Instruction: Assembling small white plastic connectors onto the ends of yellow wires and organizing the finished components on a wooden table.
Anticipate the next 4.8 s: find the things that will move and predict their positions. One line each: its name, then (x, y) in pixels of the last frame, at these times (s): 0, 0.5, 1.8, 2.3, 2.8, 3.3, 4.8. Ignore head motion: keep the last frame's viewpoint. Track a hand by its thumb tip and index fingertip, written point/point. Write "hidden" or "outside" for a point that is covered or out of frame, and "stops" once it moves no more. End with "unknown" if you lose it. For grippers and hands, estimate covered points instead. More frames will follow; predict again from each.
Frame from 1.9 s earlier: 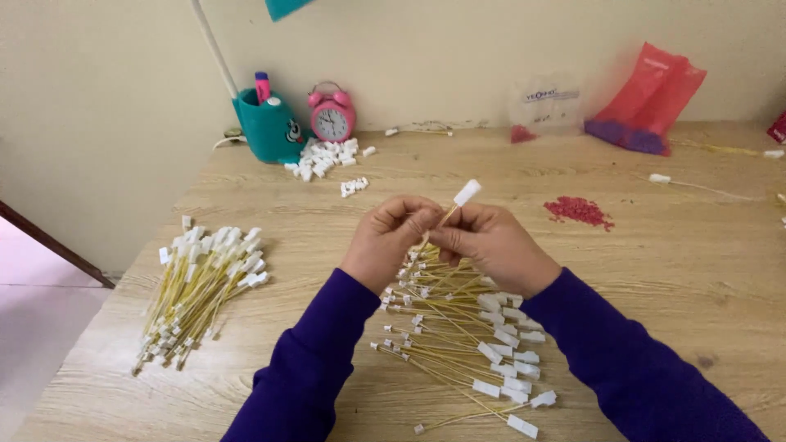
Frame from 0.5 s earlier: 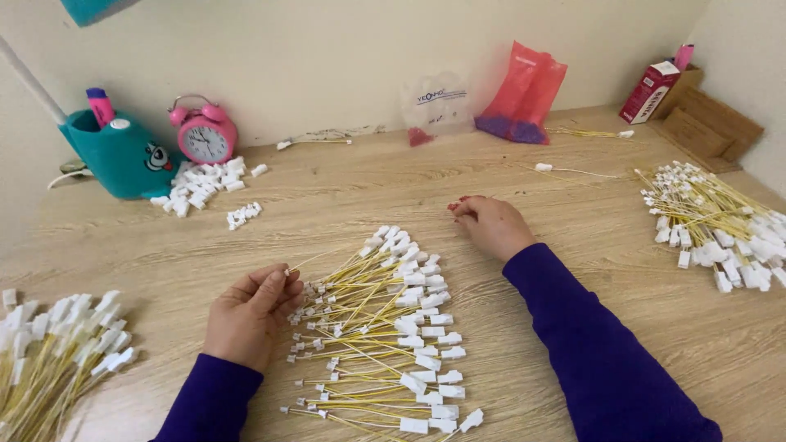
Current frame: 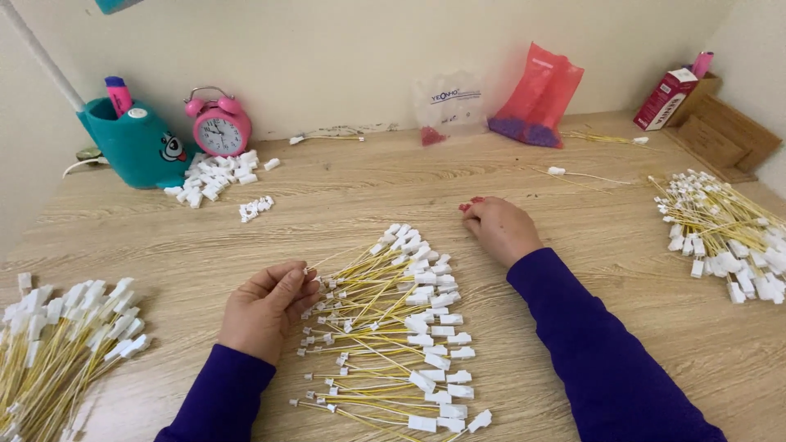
single yellow wire with white connectors: (346, 252) (346, 254) (301, 292) (303, 292) (301, 291) (301, 295) (325, 285)
left hand: (298, 274)/(302, 269) (298, 276)/(303, 270) (316, 271)/(315, 263) (318, 272)/(316, 264) (323, 273)/(320, 262) (326, 277)/(323, 262) (327, 274)/(327, 262)
right hand: (465, 221)/(466, 222) (463, 226)/(465, 224) (336, 273)/(329, 264) (341, 282)/(336, 270) (338, 274)/(330, 267) (325, 283)/(324, 278) (355, 261)/(348, 250)

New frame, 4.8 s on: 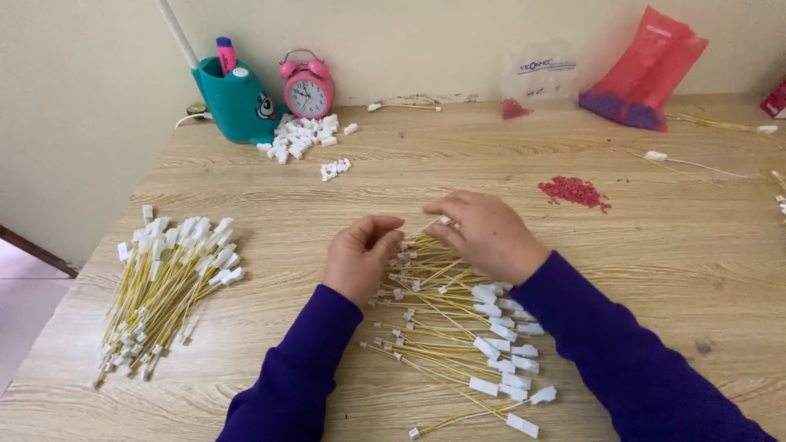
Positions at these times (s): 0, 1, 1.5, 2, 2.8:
single yellow wire with white connectors: (426, 228) (466, 250) (496, 268) (496, 268) hidden
bunch of yellow wires with white connectors: (459, 319) (463, 314) (464, 317) (472, 312) (431, 279)
left hand: (401, 235)/(401, 223) (442, 411)/(428, 395) (367, 317)/(372, 299) (461, 341)/(424, 297) (486, 302)/(469, 263)
right hand: (432, 223)/(425, 212) (453, 239)/(456, 224) (504, 241)/(499, 227) (523, 283)/(510, 272) (517, 310)/(498, 296)

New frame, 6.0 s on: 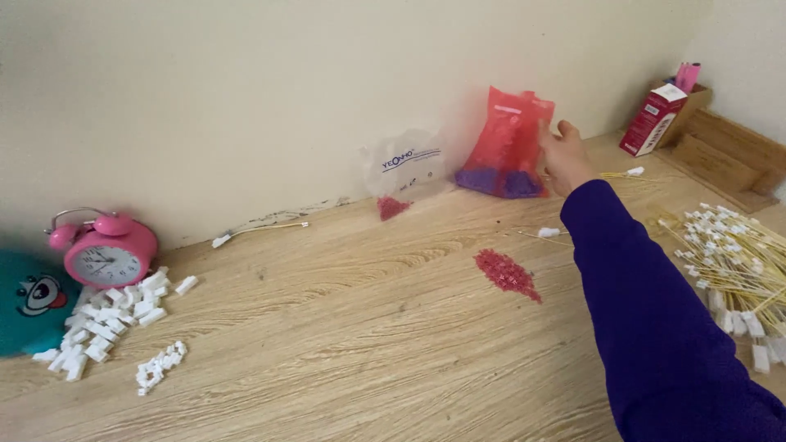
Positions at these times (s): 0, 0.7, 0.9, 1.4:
red plastic bag of blue parts: (506, 146) (411, 198) (291, 364) (282, 334)
left hand: (252, 441)/outside outside/(162, 318) outside/(221, 368) (295, 328)/(297, 322)
right hand: (541, 111)/(567, 124) (475, 145)/(455, 126) (366, 269)/(340, 263) outside/(392, 341)

